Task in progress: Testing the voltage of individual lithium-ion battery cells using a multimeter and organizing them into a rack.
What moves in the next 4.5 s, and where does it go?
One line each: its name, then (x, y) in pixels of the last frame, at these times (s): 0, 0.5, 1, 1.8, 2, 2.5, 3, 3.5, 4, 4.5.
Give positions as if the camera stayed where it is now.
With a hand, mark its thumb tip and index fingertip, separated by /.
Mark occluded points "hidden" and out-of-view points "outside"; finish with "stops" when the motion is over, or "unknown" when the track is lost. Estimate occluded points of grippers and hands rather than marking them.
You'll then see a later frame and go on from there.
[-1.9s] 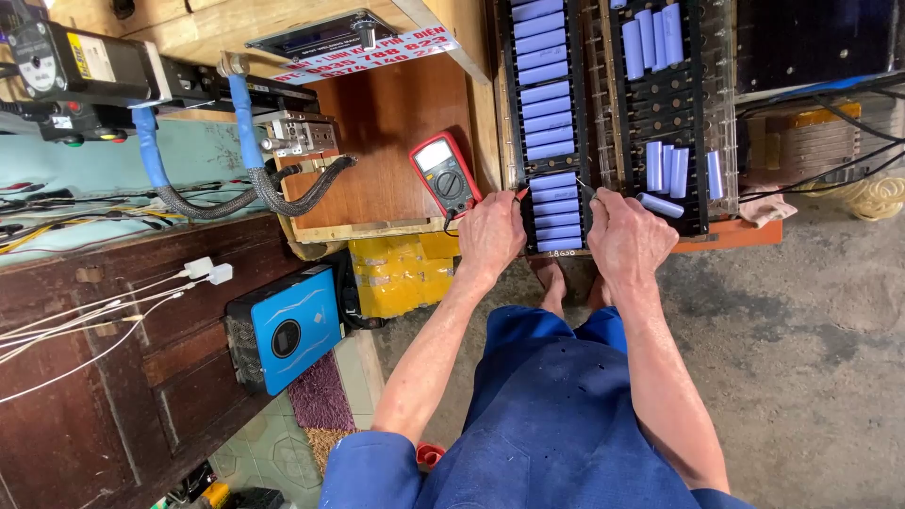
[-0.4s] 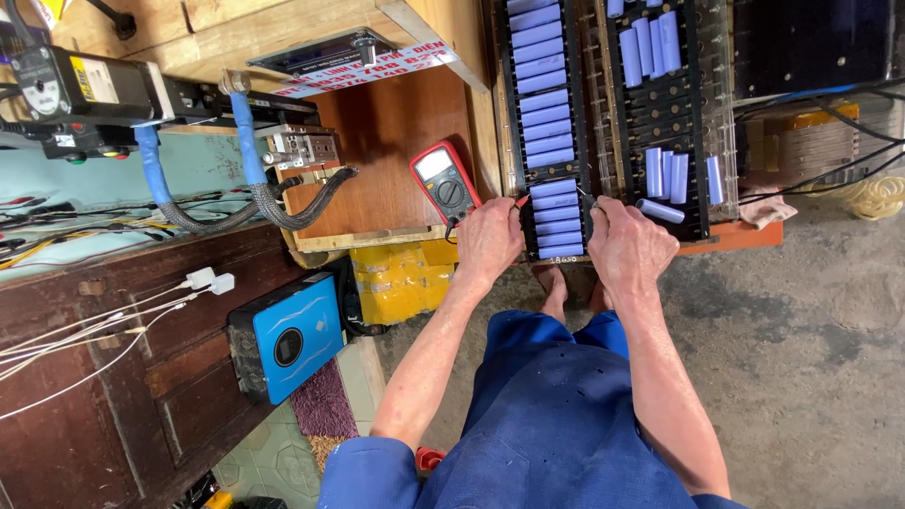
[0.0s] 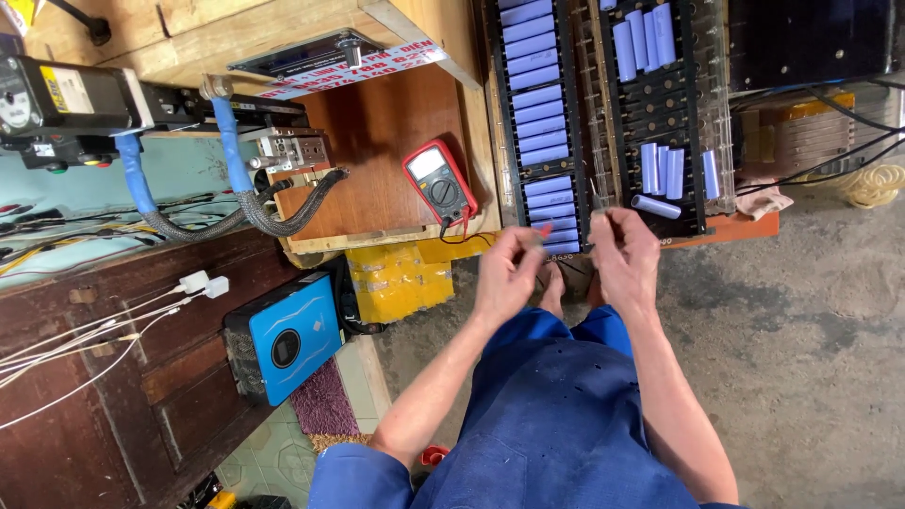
red multimeter probe: (539, 238) (586, 237) (609, 255) (604, 270) (592, 278) (606, 273) (568, 325) (568, 322) (565, 318) (603, 314)
black multimeter probe: (598, 222) (600, 253) (618, 262) (593, 264) (603, 283) (612, 258) (570, 288) (569, 287) (564, 285) (609, 327)
purple battery cell: (550, 198) (550, 198) (555, 225) (567, 280) (566, 299) (561, 311) (539, 287) (541, 289) (540, 288) (550, 314)
left hand: (540, 250)/(544, 241) (539, 219)/(571, 202) (512, 201)/(576, 196) (570, 279)/(576, 244) (570, 296)/(575, 263) (564, 303)/(566, 282) (535, 277)/(535, 267) (538, 279)/(537, 268) (536, 278)/(534, 266) (556, 305)/(557, 282)
right hand: (599, 220)/(594, 217) (605, 252)/(596, 253) (604, 278)/(596, 260) (599, 274)/(599, 264) (586, 282)/(587, 271) (605, 281)/(603, 273) (576, 331)/(570, 313) (573, 328)/(567, 313) (571, 325)/(567, 311) (572, 331)/(594, 289)

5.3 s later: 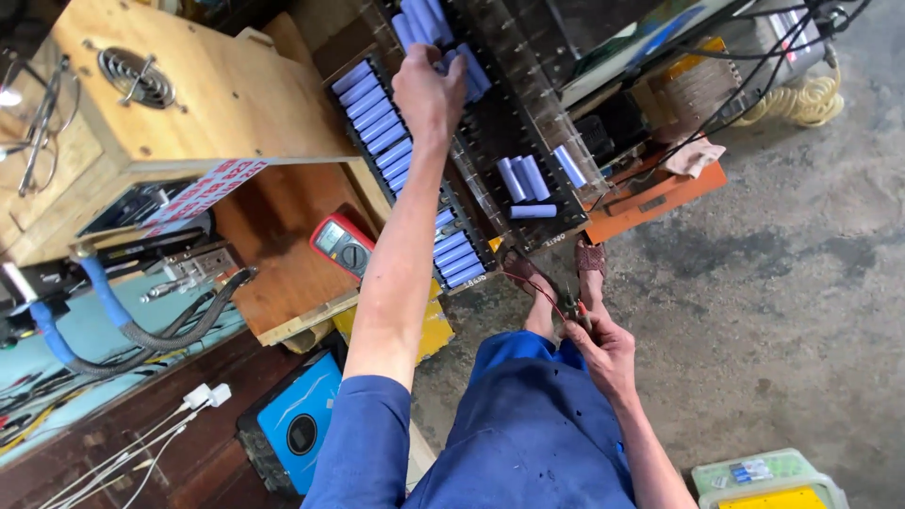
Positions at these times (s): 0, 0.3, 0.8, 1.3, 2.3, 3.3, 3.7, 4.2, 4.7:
red multimeter probe: (583, 315) (591, 316) (600, 310) (579, 308) (527, 303) (493, 316) (486, 352) (479, 354) (477, 353)
black multimeter probe: (570, 308) (578, 315) (591, 313) (567, 303) (508, 295) (505, 325) (478, 313) (467, 316) (466, 317)
purple battery cell: (443, 219) (443, 219) (443, 219) (441, 219) (441, 233) (475, 350) (471, 326) stops
left hand: (461, 54)/(441, 56) (479, 96)/(482, 99) (538, 216)/(545, 209) (406, 259)/(453, 221) (431, 244)/(443, 235) (463, 349)/(457, 326) (456, 325)/(449, 311) stops
right hand: (568, 324)/(563, 331) (574, 324)/(573, 333) (581, 314)/(580, 320) (565, 317)/(567, 318) (514, 307)/(521, 296) (493, 324)/(493, 299) (497, 355)/(488, 344) (492, 356)/(482, 351) (489, 355)/(482, 350)

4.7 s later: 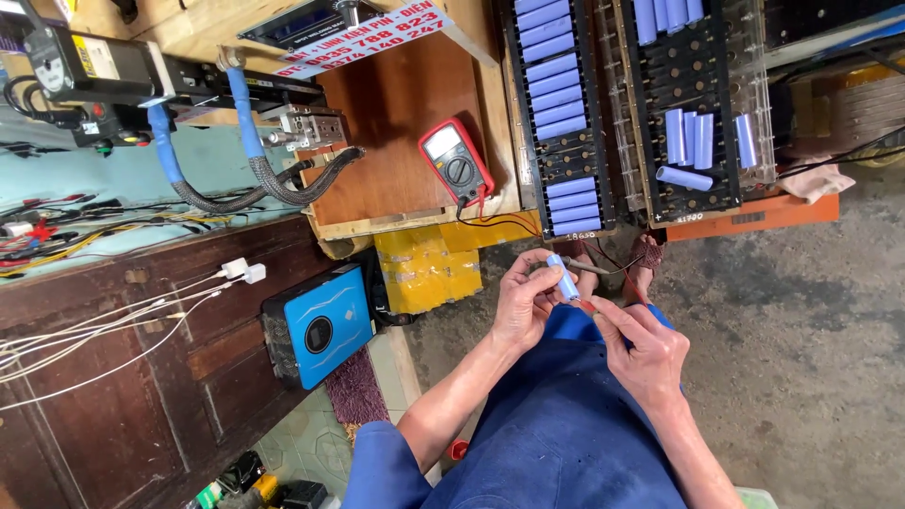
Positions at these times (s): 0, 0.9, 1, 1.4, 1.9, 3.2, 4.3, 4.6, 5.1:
red multimeter probe: (588, 307) (656, 293) (663, 296) (686, 302) (740, 280) (701, 263) (628, 227) stops
black multimeter probe: (587, 267) (642, 289) (650, 292) (674, 298) (729, 286) (691, 266) (633, 249) stops
purple battery cell: (561, 277) (648, 36) (665, 3) (662, 3) hidden hidden hidden hidden hidden
purple battery cell: (684, 178) (684, 178) (684, 178) (684, 178) (684, 178) (564, 150) (577, 173) (579, 178) (603, 181)
left hand: (558, 270)/(551, 257) (654, 22)/(638, 8) outside outside (750, 94)/(743, 80) (571, 147)/(546, 145) (530, 178)/(599, 170) (535, 179)/(597, 170) (556, 205)/(617, 170)
right hand: (601, 313)/(596, 306) (631, 294)/(631, 296) (640, 299)/(644, 302) (664, 306)/(665, 307) (711, 284)/(713, 285) (674, 262)/(679, 261) (603, 230)/(602, 242) (604, 230)/(603, 248) (605, 229)/(608, 246)

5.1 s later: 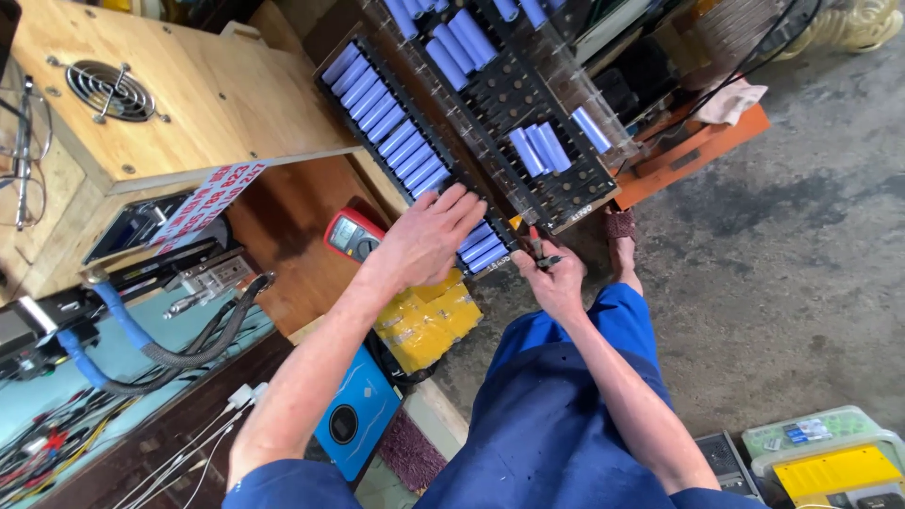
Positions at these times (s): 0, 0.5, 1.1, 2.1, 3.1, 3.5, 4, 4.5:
red multimeter probe: (536, 243) (535, 244) (534, 245) (535, 247) (526, 241) (528, 244) (526, 245) (535, 272)
black multimeter probe: (547, 262) (548, 262) (545, 263) (546, 265) (547, 261) (548, 264) (547, 265) (551, 293)
purple battery cell: (591, 130) (532, 168) (461, 212) (458, 213) hidden hidden hidden (440, 212)
left hand: (453, 255)/(486, 208) (595, 125)/(596, 106) (463, 217)/(472, 195) (417, 229)/(470, 208) (490, 208)/(432, 176) (489, 215)/(444, 181) (466, 177)/(412, 146) (493, 346)/(481, 324)
right hand: (513, 253)/(525, 266) (532, 266)/(543, 277) (517, 257)/(528, 270) (515, 257)/(525, 272) (507, 251)/(513, 256) (510, 253)/(509, 268) (508, 252)/(512, 270) (518, 290)/(528, 312)

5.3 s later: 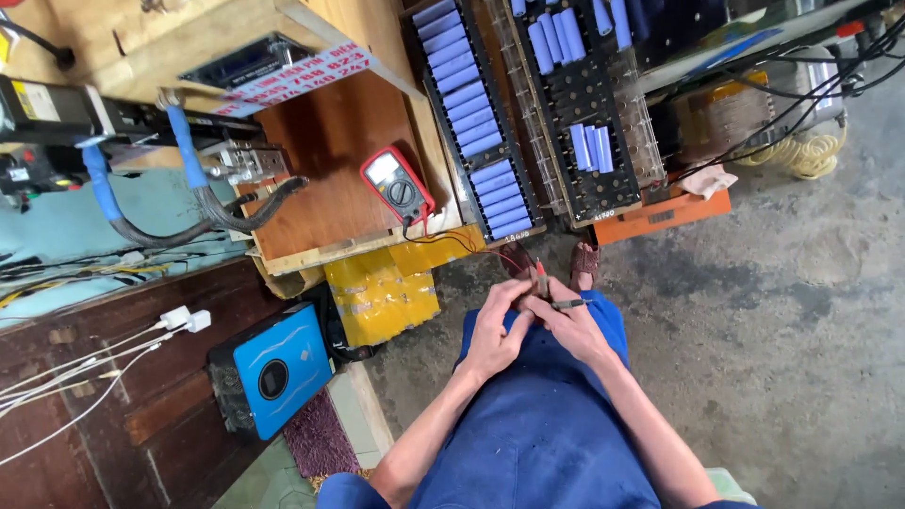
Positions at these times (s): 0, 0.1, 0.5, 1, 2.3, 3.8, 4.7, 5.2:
red multimeter probe: (542, 279) (540, 274) (532, 265) (559, 293) (477, 259) (483, 247) (473, 236) (479, 236)
black multimeter probe: (567, 304) (568, 298) (522, 272) (534, 288) (565, 243) (550, 226) (546, 214) (548, 214)
left hand: (529, 309)/(531, 282) (524, 307)/(530, 277) (529, 304)/(519, 269) (546, 298)/(536, 282) (471, 277)/(472, 265) (479, 262)/(478, 255) (468, 250)/(468, 246) (475, 250)/(474, 245)
right hand: (525, 297)/(521, 299) (528, 298)/(525, 287) (538, 283)/(528, 270) (553, 307)/(543, 302) (573, 259)/(561, 216) (561, 233)/(560, 223) (553, 222)/(556, 212) (553, 222)/(556, 212)

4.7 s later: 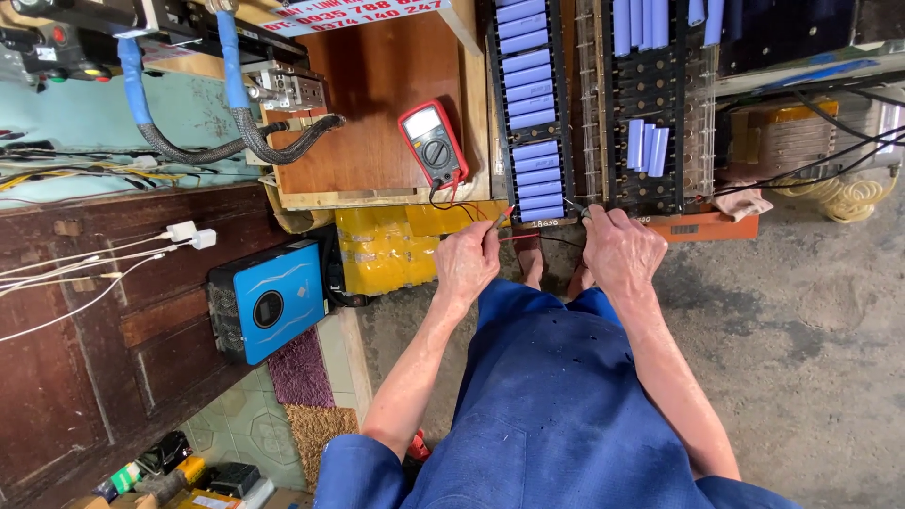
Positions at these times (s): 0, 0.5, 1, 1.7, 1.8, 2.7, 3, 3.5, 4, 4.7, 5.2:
red multimeter probe: (502, 218) (507, 219) (508, 219) (508, 218) (508, 217) (506, 205) (506, 204) (506, 205) (501, 195) stops
black multimeter probe: (581, 211) (583, 211) (583, 212) (583, 212) (583, 211) (586, 201) (582, 202) (581, 201) (582, 196) (579, 187) (578, 188)
left hand: (495, 231)/(494, 227) (501, 233)/(500, 227) (503, 234)/(501, 228) (500, 231)/(501, 225) (501, 232)/(502, 225) (499, 218)/(499, 214) (500, 216)/(499, 213) (500, 217)/(500, 217) (493, 212)/(493, 206) stops
right hand: (586, 221)/(592, 210) (586, 221)/(592, 210) (588, 221)/(591, 210) (589, 223)/(592, 212) (589, 222)/(592, 212) (592, 213)/(598, 201) (585, 214)/(592, 201) (586, 212)/(591, 200) (589, 207)/(594, 196) (583, 199)/(589, 188) (582, 198)/(589, 187)

